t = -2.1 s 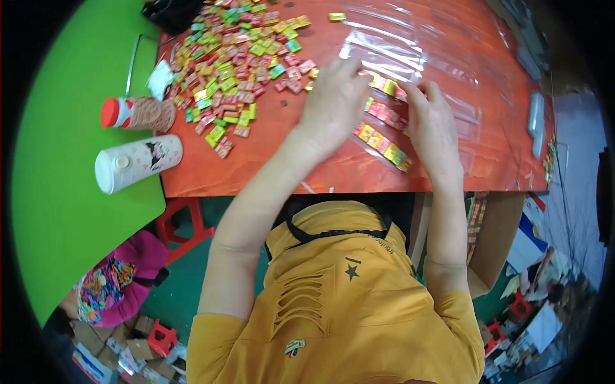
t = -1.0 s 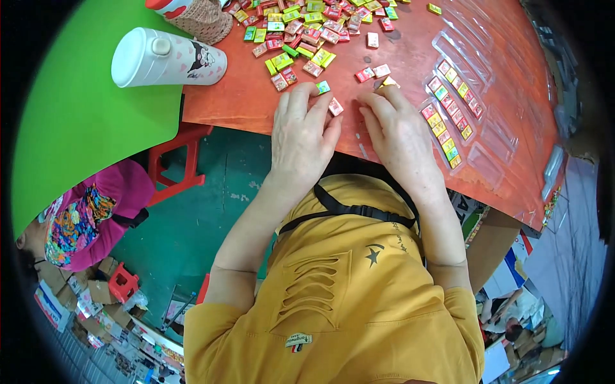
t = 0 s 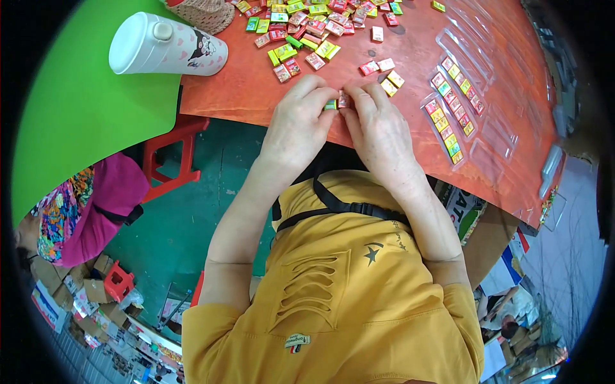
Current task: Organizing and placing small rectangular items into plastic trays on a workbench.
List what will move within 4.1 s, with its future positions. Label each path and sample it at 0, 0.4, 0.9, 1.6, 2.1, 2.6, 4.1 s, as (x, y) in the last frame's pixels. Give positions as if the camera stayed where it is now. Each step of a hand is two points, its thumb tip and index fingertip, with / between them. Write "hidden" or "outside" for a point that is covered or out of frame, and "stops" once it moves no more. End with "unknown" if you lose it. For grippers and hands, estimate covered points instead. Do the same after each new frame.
row of colorful wrapped candies: (336, 102) (347, 100) (350, 98) (352, 100) (348, 99) stops
left hand: (332, 115)/(336, 95) (350, 115)/(348, 87) (347, 109)/(344, 89) (349, 114)/(345, 92) (350, 113)/(344, 93) (346, 112)/(340, 94) (345, 115)/(341, 88)
right hand: (348, 111)/(349, 90) (399, 100)/(390, 78) (369, 88)/(376, 71) (373, 113)/(363, 85) (394, 89)/(377, 64) (366, 107)/(364, 86) (367, 116)/(364, 94)

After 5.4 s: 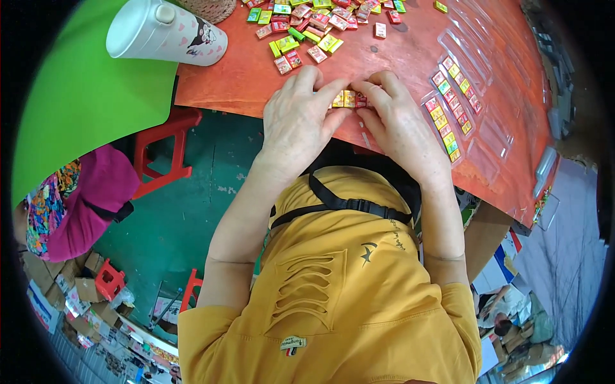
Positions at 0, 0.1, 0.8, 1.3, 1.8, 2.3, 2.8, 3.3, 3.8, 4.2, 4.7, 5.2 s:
row of colorful wrapped candies: (349, 99) (349, 98) (348, 99) (352, 98) (351, 98) (353, 100) (395, 96) (464, 63) stops
row of pink and yellow wrapped candies: hidden hidden hidden hidden hidden hidden hidden hidden hidden hidden (294, 71) (309, 71)
pale pink wrapped candy: (381, 30) (381, 30) (379, 32) (374, 31) (368, 30) stops
left hand: (340, 113)/(340, 85) (333, 114)/(335, 81) (323, 117)/(333, 85) (346, 114)/(345, 88) (347, 114)/(346, 90) (346, 111)/(347, 87) (372, 97)/(385, 81) (448, 57)/(454, 47) (441, 61)/(448, 57) (320, 91)/(331, 77) (292, 82)/(288, 65) (318, 88)/(306, 66)
right hand: (365, 107)/(358, 81) (367, 110)/(360, 82) (378, 46)/(376, 28) (381, 75)/(375, 59) (371, 57)/(368, 43) (375, 112)/(370, 90) (406, 113)/(407, 92) (470, 83)/(474, 69) (478, 97)/(471, 74) (391, 82)/(388, 66) (311, 81)/(309, 61) (329, 79)/(329, 66)

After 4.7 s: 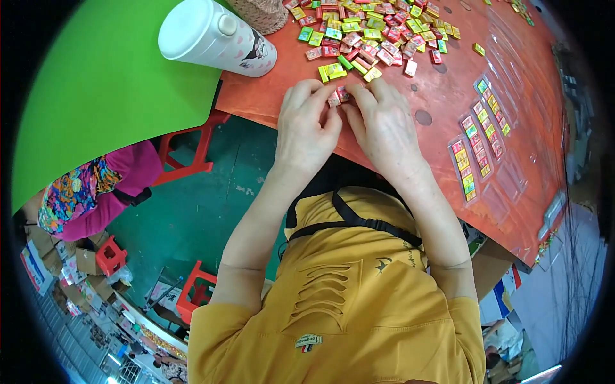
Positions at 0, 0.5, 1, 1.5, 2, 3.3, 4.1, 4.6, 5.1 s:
row of pink and yellow wrapped candies: (337, 97) (352, 99) (359, 101) (362, 104) (364, 107) (349, 114) (349, 114) (361, 110) (365, 117)
left hand: (334, 107)/(332, 90) (357, 116)/(348, 92) (357, 115)/(355, 92) unknown
right hand: (352, 108)/(352, 89) (368, 109)/(370, 96) (377, 111)/(373, 91) (397, 81)/(391, 60) (382, 112)/(381, 94) (358, 92)/(355, 71) (412, 107)/(411, 94) (386, 89)/(385, 69) (389, 130)/(382, 104)

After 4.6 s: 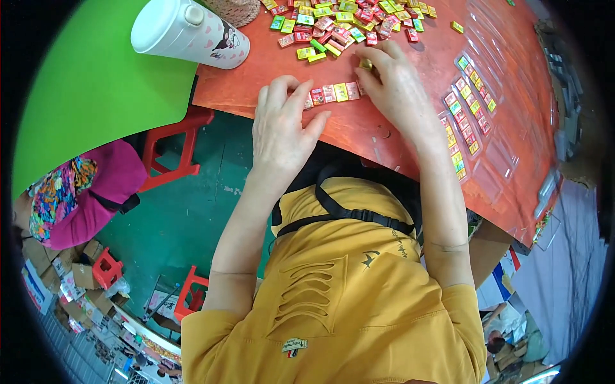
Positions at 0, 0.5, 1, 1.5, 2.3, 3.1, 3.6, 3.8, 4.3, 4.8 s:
row of pink and yellow wrapped candies: (336, 93) (342, 100) (389, 95) (481, 71) (488, 71) stops
left hand: (320, 115)/(309, 84) (335, 115)/(335, 89) (382, 102)/(386, 84) (473, 70)/(477, 60) (351, 80)/(349, 63) (329, 91)/(325, 70) (339, 95)/(337, 75) (356, 77)/(355, 60) (340, 96)/(341, 81) (343, 108)/(342, 81)
right hand: (361, 71)/(360, 51) (368, 112)/(358, 86) (398, 107)/(403, 90) (488, 87)/(491, 76) (384, 74)/(381, 55) (389, 88)/(385, 68) (366, 94)/(369, 83) (374, 87)/(376, 79) (360, 97)/(358, 77) (358, 107)/(358, 85)

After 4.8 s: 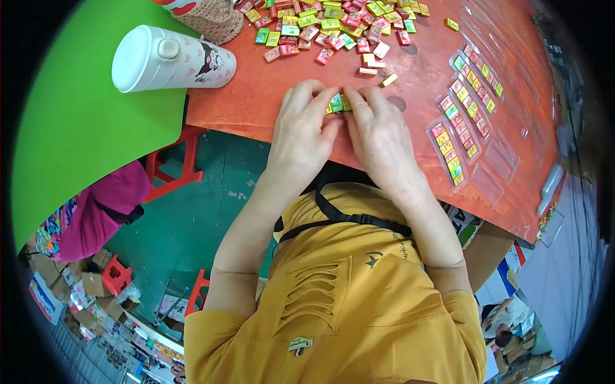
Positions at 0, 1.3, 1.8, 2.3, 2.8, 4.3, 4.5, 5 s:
row of yellow, green and pink wrapped candies: (338, 103) (351, 99) (341, 104) (347, 93) (346, 103) (348, 101) (344, 100) (343, 107)
left hand: (335, 119)/(332, 92) (353, 112)/(350, 92) (343, 117)/(339, 96) (344, 107)/(340, 88) (342, 119)/(336, 90) (336, 125)/(324, 95) (335, 122)/(327, 93) (334, 123)/(335, 99)
right hand: (351, 117)/(349, 94) (380, 89)/(390, 77) (372, 104)/(381, 82) (381, 97)/(380, 71) (371, 83)/(378, 68) (398, 75)/(393, 61) (392, 109)/(376, 82) (372, 119)/(366, 96)

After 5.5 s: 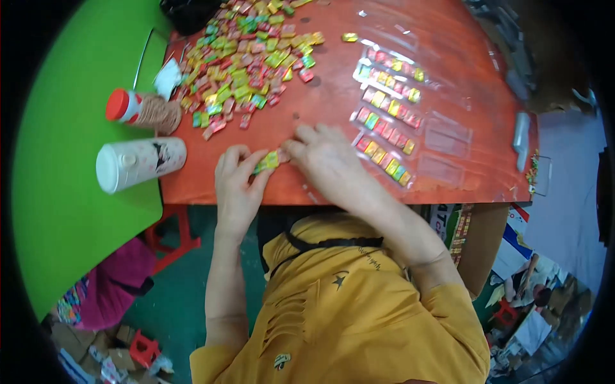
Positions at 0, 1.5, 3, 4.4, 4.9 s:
row of yellow, green and pink wrapped candies: (272, 159) (395, 45) (391, 43) stops
pink wrapped candy: hidden (311, 151) (311, 151) (273, 151) (278, 140)
green wrapped candy: hidden hidden hidden (215, 109) (245, 162)
left hand: (269, 170)/(263, 153) (375, 47)/(380, 41) (305, 88)/(318, 72) (237, 121)/(226, 106) (250, 163)/(243, 152)
right hand: (296, 163)/(291, 149) (414, 61)/(407, 50) (414, 57)/(413, 54) (276, 131)/(266, 115) (281, 150)/(276, 134)

